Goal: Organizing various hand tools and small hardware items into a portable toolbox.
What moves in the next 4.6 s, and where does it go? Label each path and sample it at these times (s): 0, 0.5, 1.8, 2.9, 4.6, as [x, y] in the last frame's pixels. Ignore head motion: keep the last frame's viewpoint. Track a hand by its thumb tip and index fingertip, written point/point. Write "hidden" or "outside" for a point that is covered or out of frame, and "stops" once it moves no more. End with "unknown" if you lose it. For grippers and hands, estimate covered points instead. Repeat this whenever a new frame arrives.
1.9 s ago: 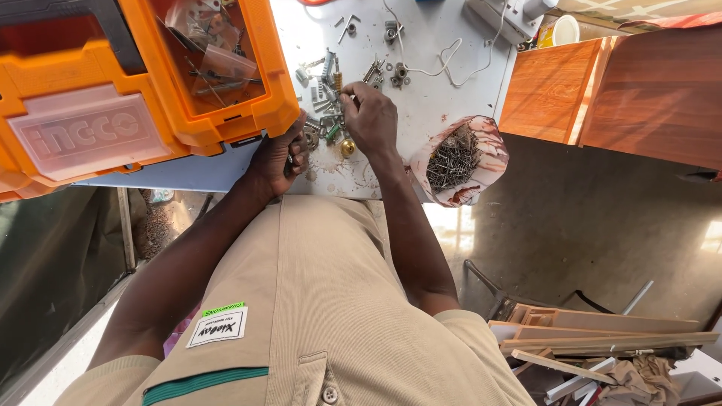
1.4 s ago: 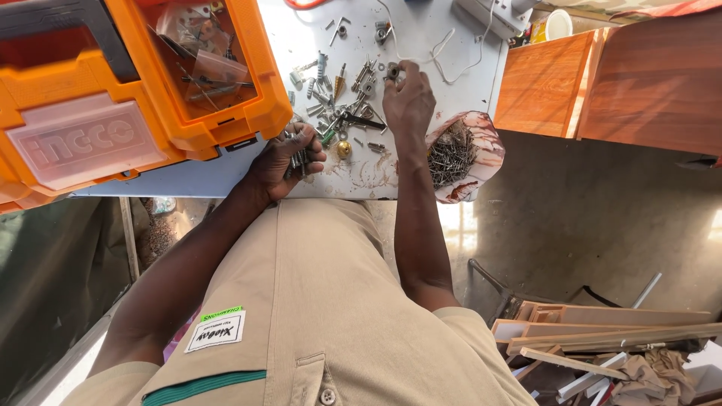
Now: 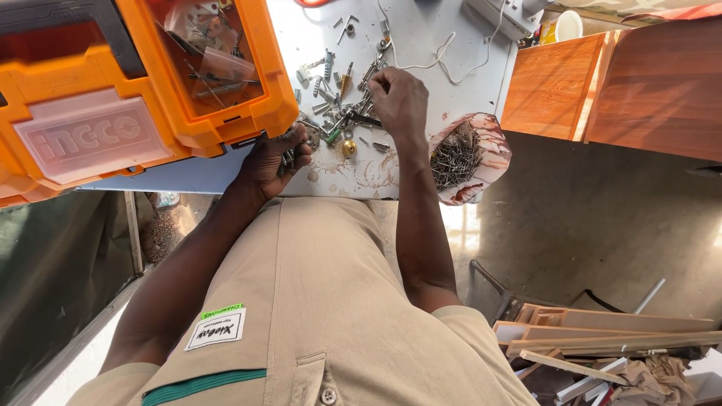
handful of long screws: [287, 156] [283, 157] [300, 149] outside outside
left hand: [303, 129]/[300, 131] [289, 129]/[289, 136] [316, 156]/[312, 158] outside [50, 171]/[57, 168]
right hand: [369, 83]/[370, 85] [345, 75]/[350, 78] [328, 143]/[321, 109] [312, 139]/[302, 108] [336, 140]/[333, 128]

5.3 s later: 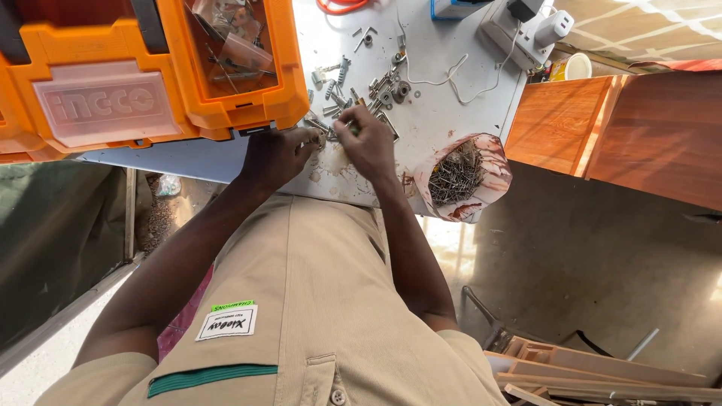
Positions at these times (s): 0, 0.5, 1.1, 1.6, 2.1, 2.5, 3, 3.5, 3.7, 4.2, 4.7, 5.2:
small bunch of screws and bolts: hidden hidden hidden hidden [360, 91] [360, 104] [361, 106] [364, 107] [370, 103] [331, 121] [291, 139] [295, 125]
left hand: [313, 144]/[315, 134] [308, 143]/[312, 144] [310, 150]/[309, 140] [310, 149]/[309, 138] [311, 150]/[310, 139] [309, 146]/[309, 143] [308, 146]/[309, 144] [309, 147]/[310, 144] [308, 145]/[309, 143] [301, 121]/[326, 130] [299, 116]/[306, 133] [306, 118]/[313, 129]
right hand: [339, 126]/[338, 121] [312, 131]/[315, 129] [332, 73]/[341, 74] [319, 85]/[333, 89] [355, 73]/[350, 79] [342, 107]/[349, 106] [351, 117]/[353, 108] [353, 115]/[352, 108] [351, 102]/[351, 97] [317, 126]/[313, 126] [346, 145]/[359, 133] [355, 139]/[361, 129]

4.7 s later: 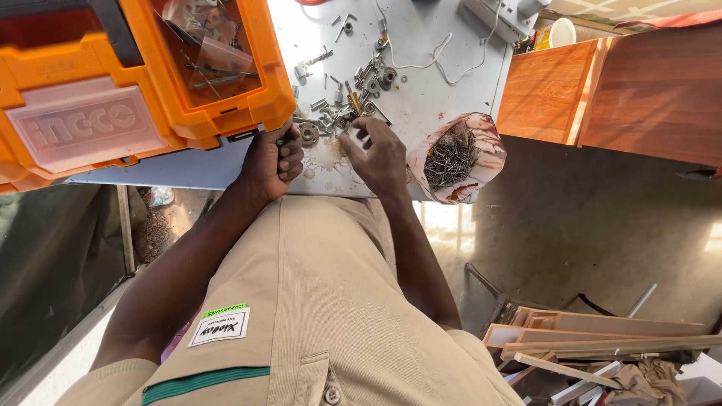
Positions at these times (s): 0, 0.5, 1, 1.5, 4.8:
small bunch of screws and bolts: [283, 140] [286, 125] hidden hidden hidden
brass-coloured tapered bit: [354, 103] [354, 103] [344, 109] [332, 117] hidden
left hand: [289, 115]/[298, 132] [297, 117]/[305, 127] [324, 155]/[312, 180] outside unknown
right hand: [340, 140]/[351, 126] [348, 133]/[353, 122] [378, 124]/[379, 123] [345, 128]/[344, 124] [312, 94]/[318, 85]

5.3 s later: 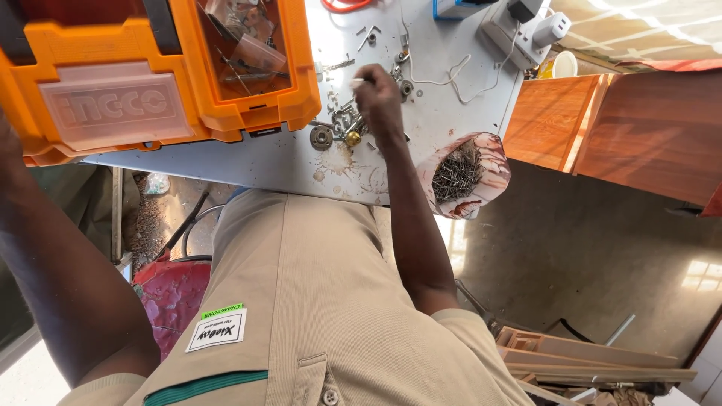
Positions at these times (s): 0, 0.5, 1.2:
right hand: [357, 88]/[357, 86] [341, 122]/[345, 123] [330, 130]/[314, 130]

